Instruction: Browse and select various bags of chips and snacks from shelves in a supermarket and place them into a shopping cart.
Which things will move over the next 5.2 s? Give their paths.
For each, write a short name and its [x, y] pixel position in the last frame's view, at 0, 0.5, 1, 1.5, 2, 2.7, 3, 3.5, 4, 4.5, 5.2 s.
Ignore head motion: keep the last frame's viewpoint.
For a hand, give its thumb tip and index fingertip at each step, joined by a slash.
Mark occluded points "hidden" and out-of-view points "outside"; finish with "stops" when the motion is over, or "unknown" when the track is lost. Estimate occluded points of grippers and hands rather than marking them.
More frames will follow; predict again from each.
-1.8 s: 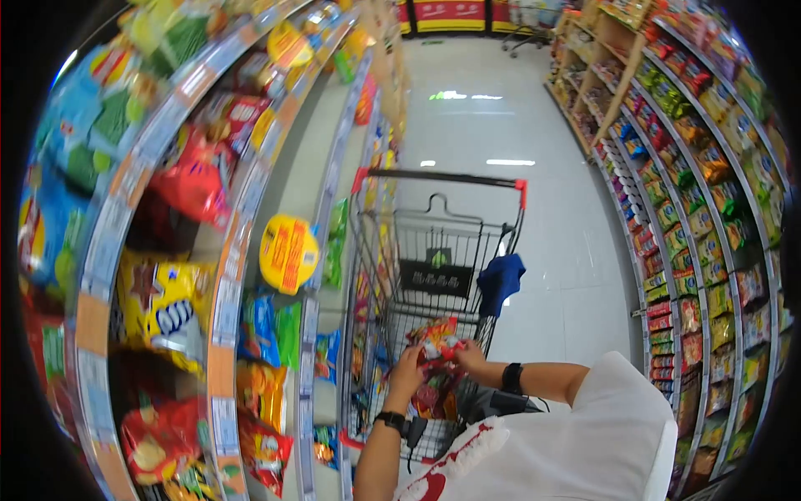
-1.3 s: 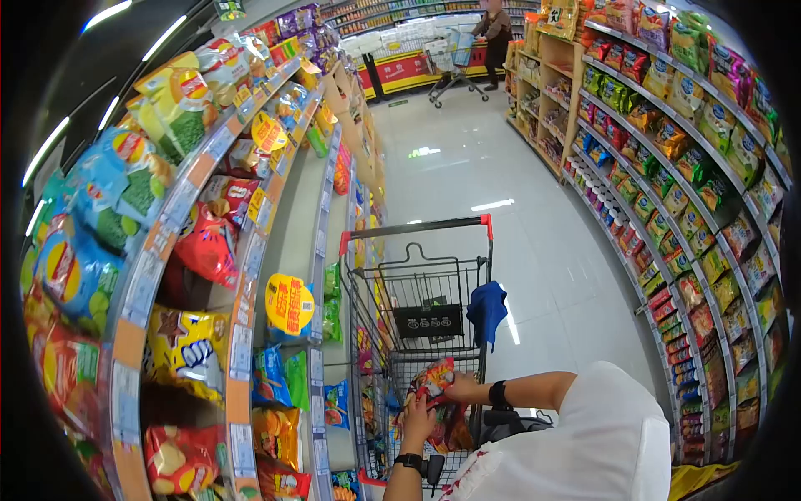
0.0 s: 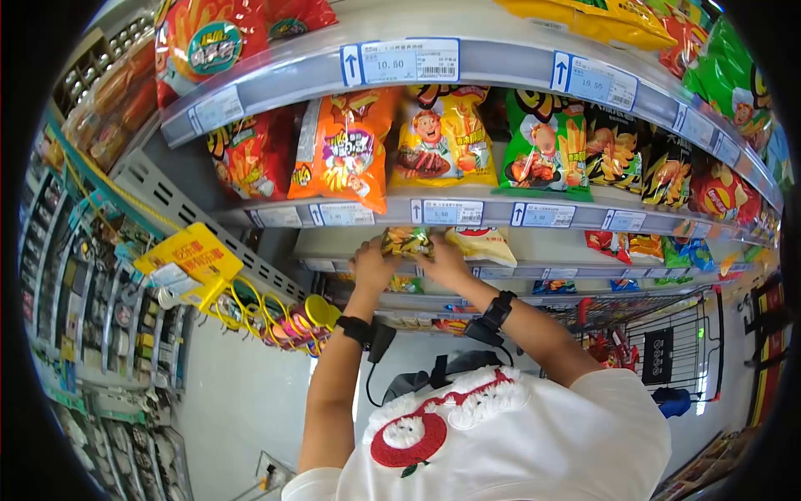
black and yellow Lay's wavy chips bag: [407, 242] [451, 301] [481, 405] [508, 497] outside [636, 468] [653, 422] [648, 358] [633, 365] [638, 368] [631, 376]
left hand: [398, 257]/[381, 239] [413, 319]/[425, 297] [447, 436]/[468, 404] [462, 498]/[489, 481] outside [615, 479]/[625, 465] [635, 431]/[638, 418] [634, 373]/[629, 358] [629, 376]/[621, 362] [629, 388]/[624, 374] [503, 432]/[495, 425]
right hand: [420, 257]/[431, 243] [469, 345]/[472, 348] [460, 451]/[500, 422] outside outside [626, 490]/[633, 476] [651, 443]/[654, 431] [657, 374]/[656, 371] [643, 377]/[643, 367] [643, 385]/[647, 374] [538, 410]/[532, 393]

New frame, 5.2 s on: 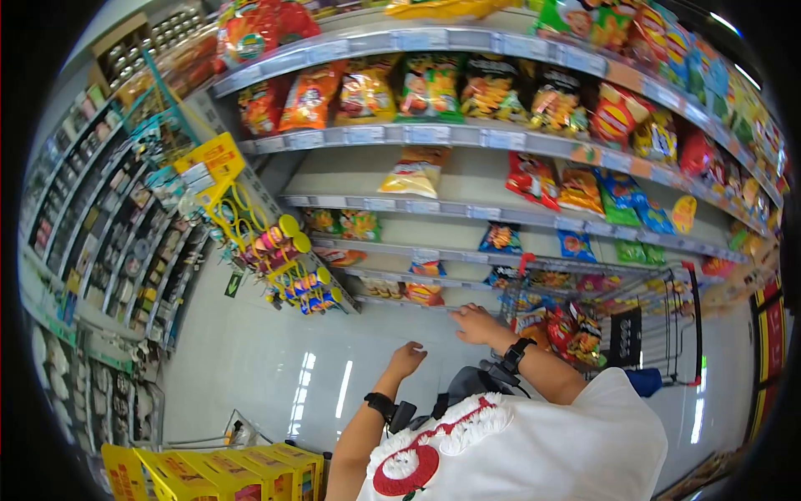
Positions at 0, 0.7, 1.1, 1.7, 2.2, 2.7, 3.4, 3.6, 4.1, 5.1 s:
gold and white chips bag: [414, 173] [414, 173] [415, 197] [436, 180] [523, 360] [532, 428] [620, 313] [597, 329] stops
red fries snack bag: [533, 179] [533, 179] [533, 179] [533, 179] [533, 179] [533, 179] [533, 179] [533, 179] [533, 179] [538, 196]
left hand: [426, 355]/[421, 350] [384, 183]/[374, 169] [394, 187]/[389, 182] [404, 171]/[410, 163] [489, 363]/[510, 350] [515, 428]/[534, 416] [612, 301]/[615, 297] [583, 317]/[582, 318] [566, 325]/[567, 323] [513, 182]/[514, 179]
right hand: [459, 334]/[453, 314] [446, 195]/[446, 186] [427, 179]/[433, 170] [438, 193]/[446, 191] [521, 405]/[521, 408] [537, 458]/[534, 462] [613, 338]/[614, 339] [587, 345]/[590, 348] [583, 351]/[594, 346] [550, 207]/[562, 200]

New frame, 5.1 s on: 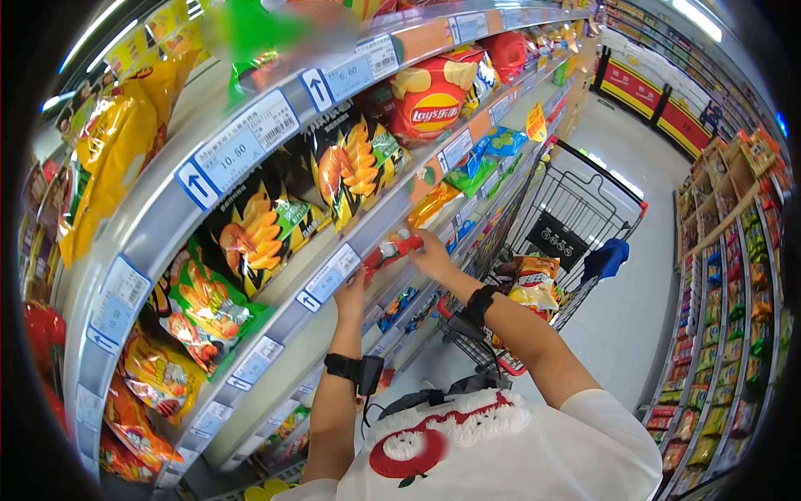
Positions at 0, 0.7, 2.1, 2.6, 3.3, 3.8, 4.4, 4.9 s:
red fries snack bag: [392, 250] [438, 275] [568, 273] [576, 267] stops
shiny orange chips bag: [432, 204] [432, 204] [432, 204] [432, 204] [426, 204] [440, 235] [628, 304] [616, 304]
left hand: [360, 268]/[356, 261] [438, 310]/[433, 299] [549, 267]/[545, 261] [454, 225]/[440, 213] [428, 227]/[415, 220] [447, 256]/[443, 253] [669, 330]/[666, 331] [656, 323]/[659, 320]
right hand: [413, 248]/[416, 229] [505, 292]/[494, 284] [584, 285]/[585, 280] [543, 237]/[536, 228] [449, 198]/[448, 183] [496, 230]/[495, 210] [674, 344]/[671, 329] [677, 325]/[666, 308]

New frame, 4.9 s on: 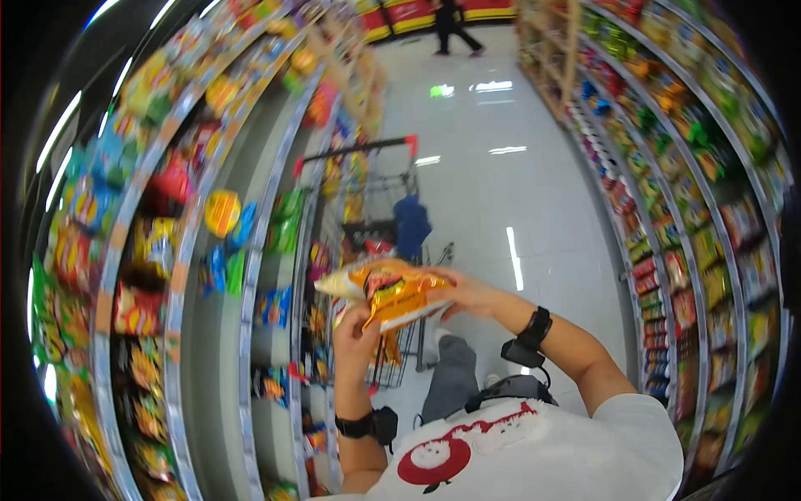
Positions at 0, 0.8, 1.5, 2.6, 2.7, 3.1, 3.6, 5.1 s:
shiny orange chips bag: [392, 292] [357, 280] [342, 299] stops
light blue Lay's chips bag: [243, 225] [259, 232] [271, 236] [384, 345] [384, 346] [349, 366] stops
blue snack bag: [215, 269] [215, 269] [215, 269] [215, 269] [215, 269] [219, 271] [250, 288] [379, 361]
left hand: [376, 324]/[373, 321] [334, 292]/[332, 296] [257, 233]/[248, 231] [353, 342]/[349, 342] [339, 337]/[334, 336] [229, 288]/[220, 294] [235, 297]/[230, 307] [227, 283]/[220, 288]
right hand: [428, 296]/[418, 275] [342, 261]/[336, 255] [254, 209]/[252, 205] [349, 305]/[348, 304] [335, 297]/[334, 298] [229, 261]/[215, 245] [237, 266]/[234, 263] [232, 258]/[231, 255]

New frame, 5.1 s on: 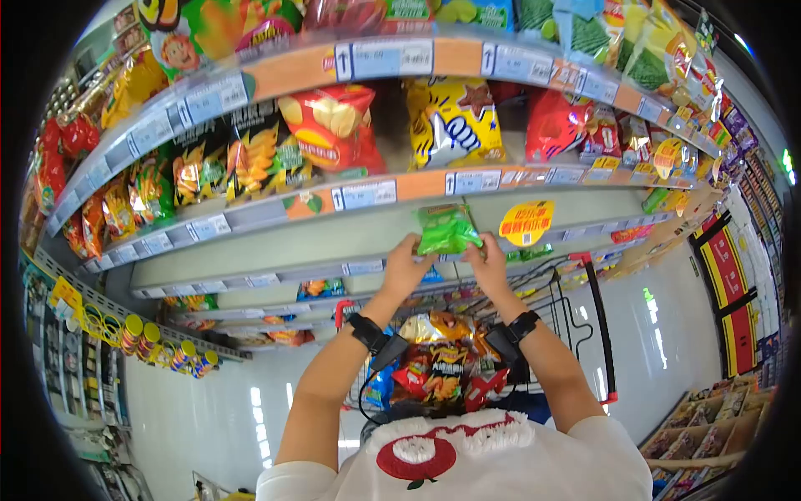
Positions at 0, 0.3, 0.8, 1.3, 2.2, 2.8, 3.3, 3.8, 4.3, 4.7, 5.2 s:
black and yellow Lay's wavy chips bag: [444, 372] [444, 372] [444, 372] [444, 372] [444, 372] [444, 372] [444, 372] [444, 372] [404, 394] [408, 405] [399, 381]
green Lay's chips bag: [447, 230] [383, 326] [354, 351] [348, 418] stops
shopping cart with red corners: [476, 344] [476, 344] [476, 344] [467, 356] [483, 370] [440, 423] [425, 424] [433, 400] [454, 403] stops
left hand: [434, 256]/[424, 244] [377, 337]/[368, 332] [349, 385]/[348, 384] [373, 400]/[363, 393] [392, 437]/[382, 435] [358, 474]/[350, 458] [344, 460]/[335, 435] [348, 436]/[334, 429] [397, 411]/[394, 409] [398, 403]/[400, 410] [382, 409]/[386, 368]
right hand: [469, 247]/[473, 242] [429, 324]/[432, 320] [393, 382]/[393, 376] [472, 391]/[480, 383] [493, 444]/[497, 442] [449, 471]/[457, 467] [435, 460]/[442, 459] [435, 437]/[447, 429] [402, 408]/[416, 397] [415, 416]/[408, 403] [413, 404]/[424, 367]

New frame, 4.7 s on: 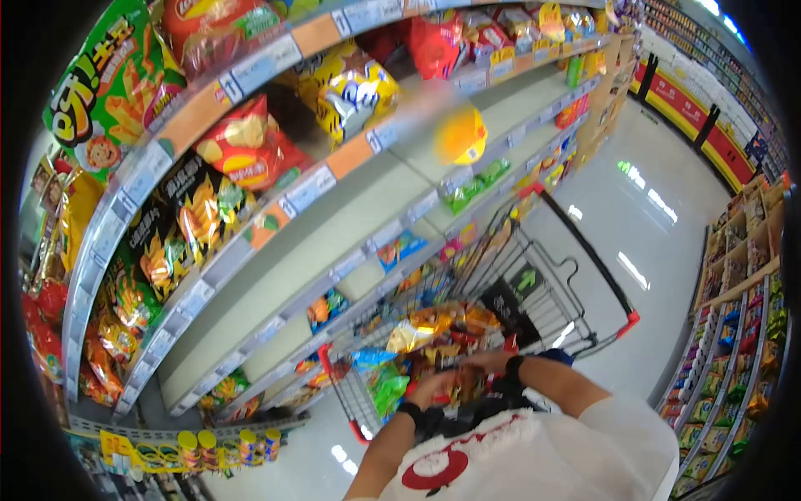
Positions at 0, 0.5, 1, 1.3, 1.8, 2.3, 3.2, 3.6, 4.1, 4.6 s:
black and yellow Lay's wavy chips bag: [461, 369] [429, 333] [427, 324] [444, 326] [454, 336] [464, 335] [405, 320] [402, 340] [429, 294] [411, 307]
left hand: [450, 372]/[456, 378] [426, 373]/[409, 333] [439, 377]/[418, 334] [454, 386]/[424, 340] [468, 404]/[441, 360] [477, 405]/[450, 358] [448, 403]/[396, 360] [422, 395]/[413, 362] [416, 417]/[394, 327] [440, 390]/[396, 351]
right hand: [473, 376]/[460, 367] [450, 350]/[442, 312] [463, 351]/[443, 310] [469, 347]/[459, 314] [473, 358]/[465, 331] [488, 362]/[478, 332] [480, 396]/[476, 355] [483, 408]/[477, 364] [484, 363]/[508, 341] [474, 404]/[469, 417]

